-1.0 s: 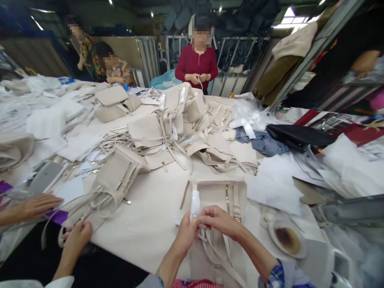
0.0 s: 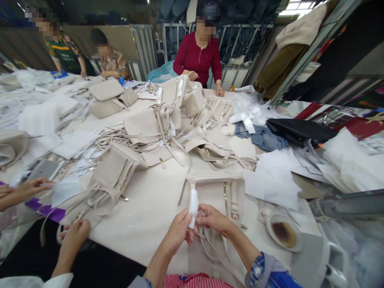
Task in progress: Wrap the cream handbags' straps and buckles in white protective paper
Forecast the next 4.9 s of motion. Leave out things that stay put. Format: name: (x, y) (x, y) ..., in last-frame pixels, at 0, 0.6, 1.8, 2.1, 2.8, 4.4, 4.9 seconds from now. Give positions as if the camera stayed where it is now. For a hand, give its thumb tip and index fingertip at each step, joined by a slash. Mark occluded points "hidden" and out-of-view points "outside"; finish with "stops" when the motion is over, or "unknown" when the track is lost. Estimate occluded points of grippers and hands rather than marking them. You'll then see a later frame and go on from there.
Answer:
cream handbag with straps: (216, 220) (215, 219) (210, 210) (213, 207) (212, 191) (201, 184) (209, 207)
white protective paper: (193, 206) (190, 207) (190, 212) (192, 195) (194, 201) stops
left hand: (193, 214)/(196, 214) (188, 219)/(174, 204) (184, 218)/(180, 213) (204, 204)/(203, 205) (233, 191)/(229, 194) (73, 233)/(73, 225) unknown
right hand: (198, 223)/(194, 216) (185, 220)/(185, 214) (189, 224)/(182, 211) (236, 211)/(231, 211) (250, 193)/(245, 193) unknown

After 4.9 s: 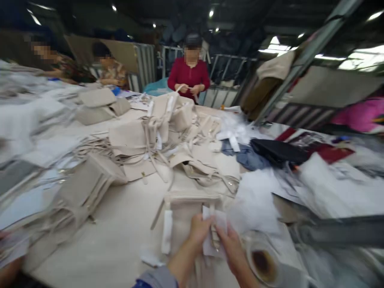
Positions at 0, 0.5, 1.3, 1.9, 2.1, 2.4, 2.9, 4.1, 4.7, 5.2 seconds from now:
cream handbag with straps: (189, 234) (196, 230) (196, 227) (196, 230) (195, 229) (195, 230) (194, 230) (196, 230) (195, 223) (194, 218)
white protective paper: (215, 232) (221, 231) (216, 227) (221, 228) (219, 228) (217, 225) (217, 229) (215, 230) (215, 225) (215, 222)
right hand: (212, 224)/(208, 221) (227, 227)/(218, 225) (220, 220)/(217, 221) (227, 232)/(222, 221) (228, 231)/(218, 223) (227, 231)/(218, 224) (228, 234)/(219, 231) (218, 246)/(218, 233) unknown

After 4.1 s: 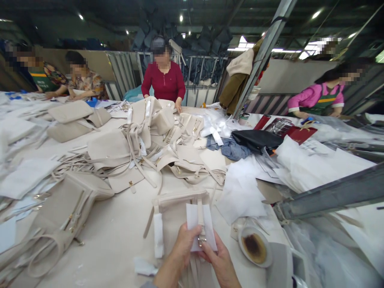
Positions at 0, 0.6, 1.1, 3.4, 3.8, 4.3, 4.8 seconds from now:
cream handbag with straps: (182, 230) (181, 224) (180, 220) (179, 225) (184, 234) (179, 225) (181, 229)
white protective paper: (200, 226) (200, 222) (199, 218) (193, 220) (195, 221) (196, 217) (197, 217)

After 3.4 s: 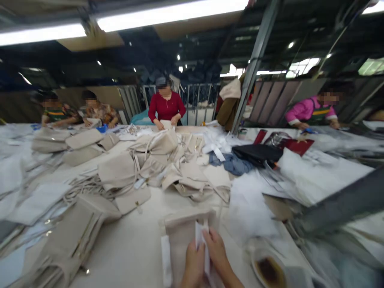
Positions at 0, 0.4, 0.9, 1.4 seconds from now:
cream handbag with straps: (187, 248) (193, 259) (187, 249) (190, 254)
left hand: (205, 241)/(205, 238) (205, 250)/(204, 245) (206, 253)/(209, 241) (207, 255)/(212, 243)

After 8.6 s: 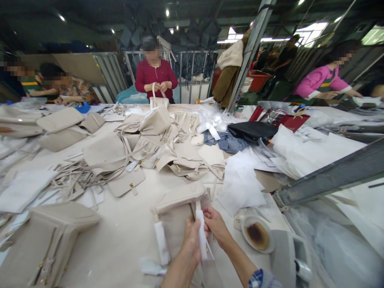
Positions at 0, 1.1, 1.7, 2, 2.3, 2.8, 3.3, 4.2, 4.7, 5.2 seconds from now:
cream handbag with straps: (182, 232) (183, 232) (184, 234) (182, 234) (184, 235) (186, 237) (186, 239) (186, 237) stops
white protective paper: (201, 232) (202, 235) (198, 229) (196, 227) (199, 229) (198, 229) (197, 225) stops
left hand: (202, 218)/(198, 218) (204, 228)/(198, 215) (198, 226)/(200, 220) (201, 231)/(202, 221) (204, 235)/(203, 226) (202, 233)/(200, 227) (200, 235)/(197, 236) (200, 234)/(198, 239) (199, 233)/(197, 237) (202, 232)/(202, 237)
right hand: (199, 217)/(200, 214) (193, 219)/(192, 208) (205, 236)/(199, 219) (200, 235)/(199, 218) (199, 240)/(196, 221) (196, 241)/(194, 231) (199, 227)/(197, 230) (200, 230)/(203, 235) (200, 230)/(204, 235) (279, 265)/(274, 264)

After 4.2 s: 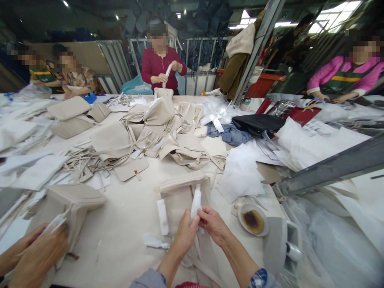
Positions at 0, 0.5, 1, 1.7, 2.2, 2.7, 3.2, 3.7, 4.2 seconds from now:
right hand: (198, 210)/(201, 215) (198, 211)/(201, 215) (269, 243)/(265, 243) (301, 269)/(301, 278) outside (204, 225)/(209, 233) (201, 220)/(205, 228) (201, 225)/(199, 221) (195, 224)/(193, 217)

